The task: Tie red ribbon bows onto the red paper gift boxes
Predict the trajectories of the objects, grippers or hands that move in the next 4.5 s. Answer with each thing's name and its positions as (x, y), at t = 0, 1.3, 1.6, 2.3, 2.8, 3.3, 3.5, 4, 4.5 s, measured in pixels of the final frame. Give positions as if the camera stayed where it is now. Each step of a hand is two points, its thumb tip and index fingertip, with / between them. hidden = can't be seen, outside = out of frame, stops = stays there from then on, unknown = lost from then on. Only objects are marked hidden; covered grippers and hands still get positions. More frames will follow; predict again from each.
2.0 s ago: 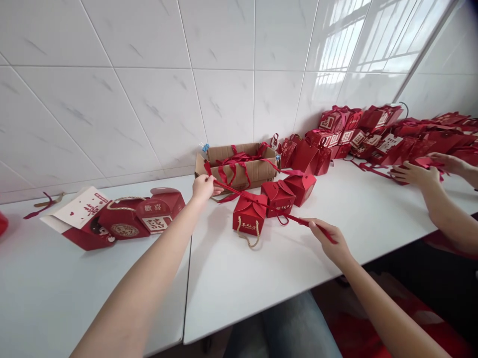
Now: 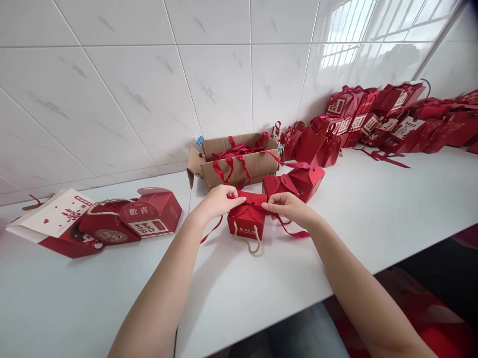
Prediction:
red gift box with gold rope handle: (247, 219) (258, 229) (259, 230) (258, 230) (259, 230) (259, 230) (259, 230) (261, 232) (260, 234)
red satin ribbon: (254, 203) (264, 205) (264, 203) (261, 204) (260, 207) (260, 211) (258, 209) (267, 212) (268, 210)
left hand: (247, 199)/(232, 205) (250, 208)/(241, 208) (261, 180)/(252, 202) (261, 198)/(263, 193) (248, 210)/(243, 204) (244, 211)/(239, 213) (239, 212)/(233, 215) (249, 212)/(254, 223) (261, 194)/(266, 203)
right hand: (262, 206)/(276, 213) (273, 199)/(262, 188) (272, 202)/(261, 187) (266, 205)/(262, 199) (262, 209)/(261, 212) (263, 211)/(262, 217) (260, 210)/(259, 214) (265, 213)/(260, 217) (258, 214)/(260, 222)

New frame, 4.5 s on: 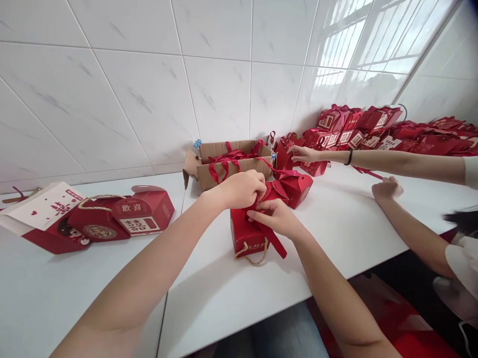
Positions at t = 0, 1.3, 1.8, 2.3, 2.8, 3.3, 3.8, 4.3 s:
red gift box with gold rope handle: (250, 233) (250, 236) (247, 236) (245, 237) (238, 232) (240, 232) (243, 233) (246, 236)
red satin ribbon: (258, 211) (252, 210) (249, 212) (248, 212) (245, 211) (244, 210) (248, 214) (250, 217)
left hand: (253, 196)/(257, 205) (250, 212)/(246, 211) (247, 212)/(242, 209) (245, 208)/(240, 203) (241, 210)/(240, 214) (236, 207)/(240, 212) (237, 208)/(244, 214) (243, 211)/(247, 212)
right hand: (249, 214)/(251, 223) (250, 209)/(257, 204) (248, 217)/(251, 217) (247, 211)/(247, 221) (245, 207)/(243, 212) (247, 205)/(245, 211) (254, 205)/(252, 196) (259, 212)/(246, 206)

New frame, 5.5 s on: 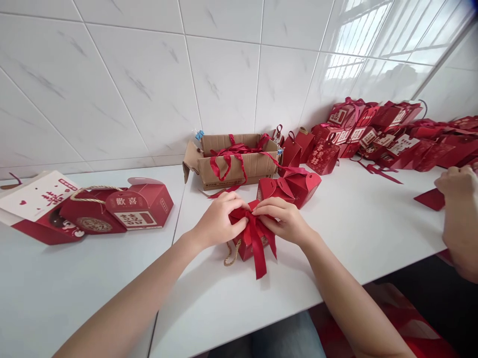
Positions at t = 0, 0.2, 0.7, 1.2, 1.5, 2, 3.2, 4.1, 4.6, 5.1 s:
left hand: (245, 217)/(250, 215) (244, 214)/(249, 216) (235, 210)/(241, 213) (248, 208)/(243, 216) (247, 206)/(248, 211) (250, 206)/(253, 205) (244, 205)/(252, 207) (240, 203)/(248, 208) (253, 213)/(252, 214) (251, 219)/(250, 219)
right hand: (262, 215)/(251, 218) (263, 214)/(254, 218) (263, 216)/(253, 219) (261, 216)/(252, 218) (264, 218)/(255, 203) (263, 215)/(257, 207) (263, 213)/(256, 202) (262, 213)/(252, 206) (263, 209)/(257, 204) (268, 208)/(261, 205)

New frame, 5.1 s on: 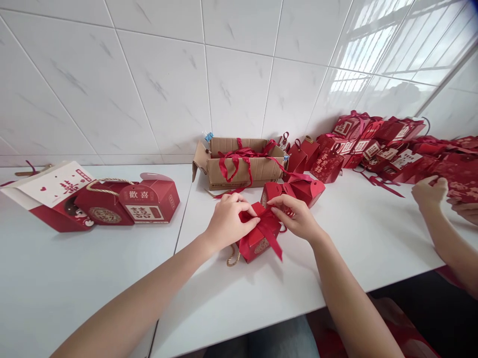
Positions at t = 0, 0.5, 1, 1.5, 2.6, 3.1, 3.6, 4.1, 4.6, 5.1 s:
red satin ribbon: (264, 216) (256, 216) (255, 217) (259, 217) (256, 218) (251, 224) (251, 225) (256, 226) (265, 220) (264, 222)
left hand: (258, 219)/(256, 220) (253, 208)/(251, 211) (252, 205)/(253, 209) (252, 204)/(251, 208) (249, 204)/(246, 210) (254, 209)/(250, 215) (251, 210)/(247, 216) (249, 207)/(249, 204) (260, 223)/(256, 227) (258, 224)/(254, 227)
right hand: (275, 210)/(268, 206) (265, 219)/(259, 214) (261, 223)/(258, 226) (272, 214)/(265, 204) (273, 220)/(255, 213) (270, 232)/(250, 232) (268, 235)/(248, 239) (274, 225)/(263, 199) (279, 216)/(266, 203) (281, 213)/(272, 208)

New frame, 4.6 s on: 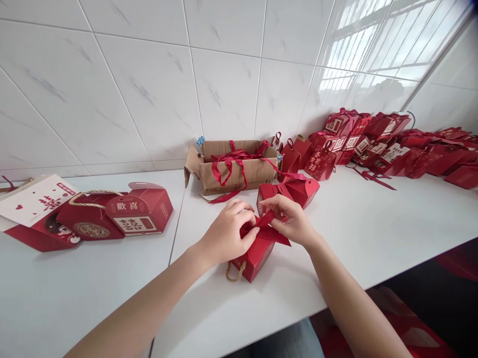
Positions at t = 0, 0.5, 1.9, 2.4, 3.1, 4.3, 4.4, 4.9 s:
red satin ribbon: (261, 225) (260, 227) (247, 222) (247, 222) (246, 223) (246, 226) stops
left hand: (256, 229)/(252, 233) (254, 229)/(249, 233) (241, 218)/(251, 214) (241, 219)/(251, 215) (238, 214)/(241, 217) (237, 214)/(243, 216) stops
right hand: (275, 219)/(261, 207) (276, 216)/(266, 212) (255, 222)/(256, 226) (250, 226)/(253, 228) (252, 229)/(252, 232) (266, 227)/(249, 231) (266, 227)/(248, 232) (267, 230)/(248, 236)

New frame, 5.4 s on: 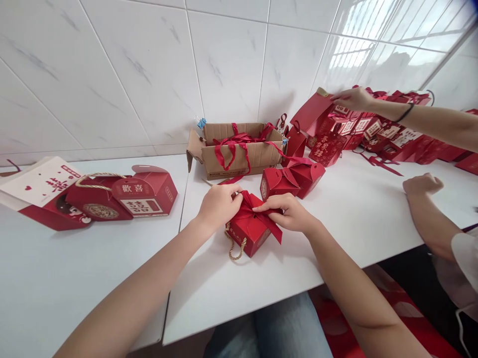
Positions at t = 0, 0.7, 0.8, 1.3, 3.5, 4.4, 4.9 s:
red gift box with gold rope handle: (249, 230) (248, 229) (248, 229) (248, 229) (261, 227) (362, 193) (341, 182)
red satin ribbon: (251, 209) (250, 207) (250, 208) (251, 209) (263, 216) (368, 184) (349, 169)
left hand: (237, 195)/(244, 199) (237, 194)/(237, 198) (238, 194)/(236, 199) (239, 199)/(230, 204) (241, 255)/(244, 229) (282, 240)/(278, 224) (281, 240)/(276, 224)
right hand: (272, 211)/(252, 214) (277, 202)/(260, 191) (277, 202)/(261, 191) (274, 211)/(263, 194) (261, 254)/(279, 217) (351, 210)/(387, 191) (355, 192)/(373, 182)

